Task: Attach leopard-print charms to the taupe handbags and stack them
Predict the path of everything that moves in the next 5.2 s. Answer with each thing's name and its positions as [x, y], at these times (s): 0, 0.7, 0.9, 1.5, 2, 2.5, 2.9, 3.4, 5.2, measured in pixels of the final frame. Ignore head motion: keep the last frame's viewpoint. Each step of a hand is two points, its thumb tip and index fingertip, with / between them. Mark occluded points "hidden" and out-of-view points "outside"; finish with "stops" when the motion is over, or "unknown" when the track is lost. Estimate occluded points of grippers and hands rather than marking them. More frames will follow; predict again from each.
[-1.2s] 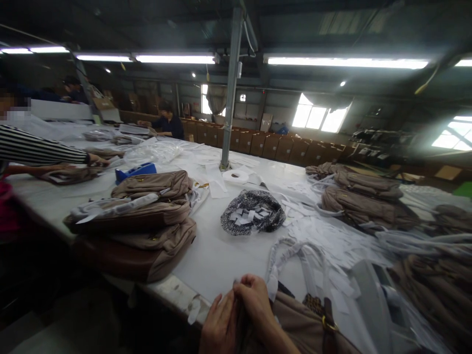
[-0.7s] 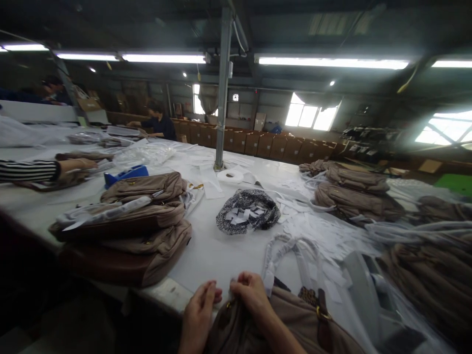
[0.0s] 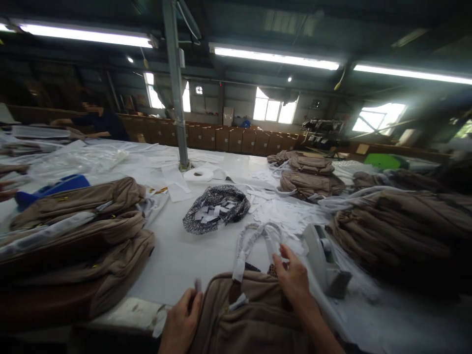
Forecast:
taupe handbag with white-wrapped handles: [247, 317] [259, 293] [260, 286] [267, 273] [255, 227] [252, 218] [253, 218] [254, 218] [266, 228]
leopard-print charm with gold ring: [265, 272] [259, 272] [261, 273] [281, 265] hidden hidden hidden hidden hidden
white paper strip: hidden hidden hidden hidden hidden hidden hidden [275, 206] [282, 198]
left hand: [202, 293]/[200, 304] [252, 233]/[236, 217] [256, 237]/[249, 223] [251, 227]/[247, 234] [243, 205]/[239, 218] [248, 209]/[243, 214] unknown
right hand: [276, 255]/[279, 245] [272, 234]/[273, 239] [271, 229]/[269, 234] [284, 242]/[285, 243] [267, 220]/[267, 223] [269, 218]/[268, 220] [265, 223]/[261, 219] [281, 211]/[274, 214] [296, 202]/[295, 199]

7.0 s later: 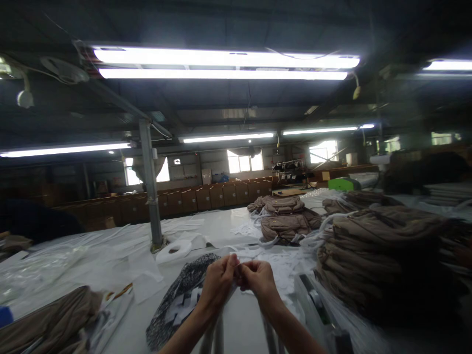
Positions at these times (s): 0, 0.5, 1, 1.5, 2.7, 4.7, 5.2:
taupe handbag with white-wrapped handles: [240, 336] [247, 341] outside outside outside hidden outside
white paper strip: [237, 272] [241, 267] [234, 250] [230, 255] hidden hidden hidden
left hand: [239, 257]/[238, 270] [246, 252]/[239, 259] [235, 232]/[234, 237] [227, 237]/[227, 242] outside unknown
right hand: [237, 261]/[238, 271] [240, 262]/[237, 260] [237, 265]/[238, 265] [234, 275]/[227, 271] [281, 352]/outside unknown

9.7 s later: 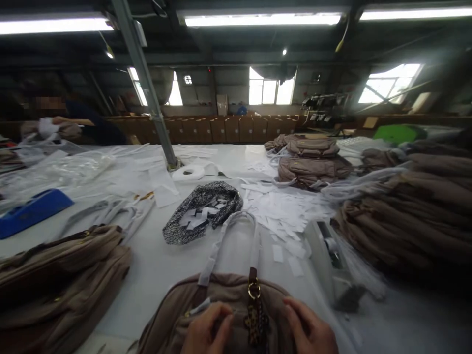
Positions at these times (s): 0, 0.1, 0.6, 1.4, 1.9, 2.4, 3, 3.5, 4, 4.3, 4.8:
left hand: [234, 314]/[233, 323] [239, 304]/[237, 316] [246, 293]/[242, 301] [255, 297]/[252, 307] [255, 300]/[251, 309] [253, 298]/[250, 308] [250, 302]/[250, 313] [252, 303]/[248, 312] [252, 296]/[249, 305] [257, 296]/[254, 307] [252, 300]/[249, 313]
right hand: [286, 305]/[280, 302] [283, 305]/[279, 300] [262, 314]/[259, 316] [264, 309]/[260, 297] [263, 307]/[261, 292] [258, 334]/[256, 309] [263, 327]/[257, 316] [252, 326]/[249, 317] [259, 316]/[257, 311] [257, 314]/[256, 308] [259, 313]/[256, 307]

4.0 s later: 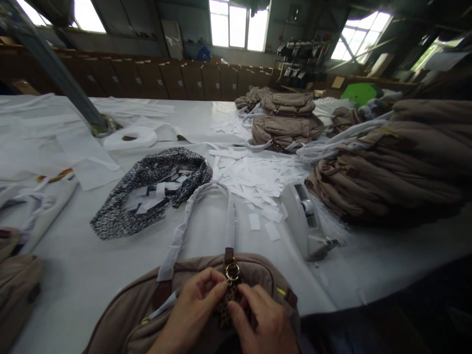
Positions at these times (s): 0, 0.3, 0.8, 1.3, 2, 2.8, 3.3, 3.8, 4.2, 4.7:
leopard-print charm with gold ring: [229, 300] [232, 292] [236, 306] [235, 307] [230, 302] [229, 303] [237, 300] [236, 300] [234, 296] [233, 294]
left hand: [228, 280]/[225, 288] [233, 280]/[230, 290] [228, 284]/[225, 297] [231, 286]/[231, 299] [228, 282]/[231, 275] [234, 276]/[235, 279] [236, 276]/[239, 286] [240, 275]/[246, 280] [236, 272]/[236, 280] [233, 273]/[236, 281]
right hand: [236, 302]/[235, 293] [235, 297]/[234, 291] [238, 295]/[233, 287] [239, 296]/[235, 276] [239, 276]/[239, 291] [242, 286]/[238, 290] [242, 281]/[237, 271] [245, 267]/[241, 276] [239, 287]/[233, 275] [241, 277]/[233, 270]

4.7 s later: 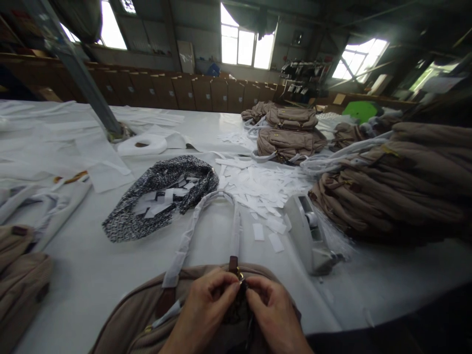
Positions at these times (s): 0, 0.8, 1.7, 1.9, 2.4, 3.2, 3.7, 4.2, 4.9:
leopard-print charm with gold ring: [238, 305] [243, 302] [242, 303] [243, 303] [242, 305] [241, 311] [247, 311] [243, 308] [244, 301]
left hand: [238, 283]/[241, 291] [241, 284]/[244, 294] [240, 283]/[242, 290] [240, 286]/[240, 296] [240, 285]/[245, 293] [237, 285]/[241, 276] [246, 287]/[250, 299] [242, 288]/[243, 297] [247, 274]/[249, 293]
right hand: [246, 287]/[238, 279] [246, 289]/[244, 278] [244, 293]/[242, 287] [245, 292]/[245, 286] [247, 285]/[242, 284] [250, 276]/[251, 288] [261, 277]/[256, 284] [251, 276]/[246, 285] [258, 270]/[253, 276]

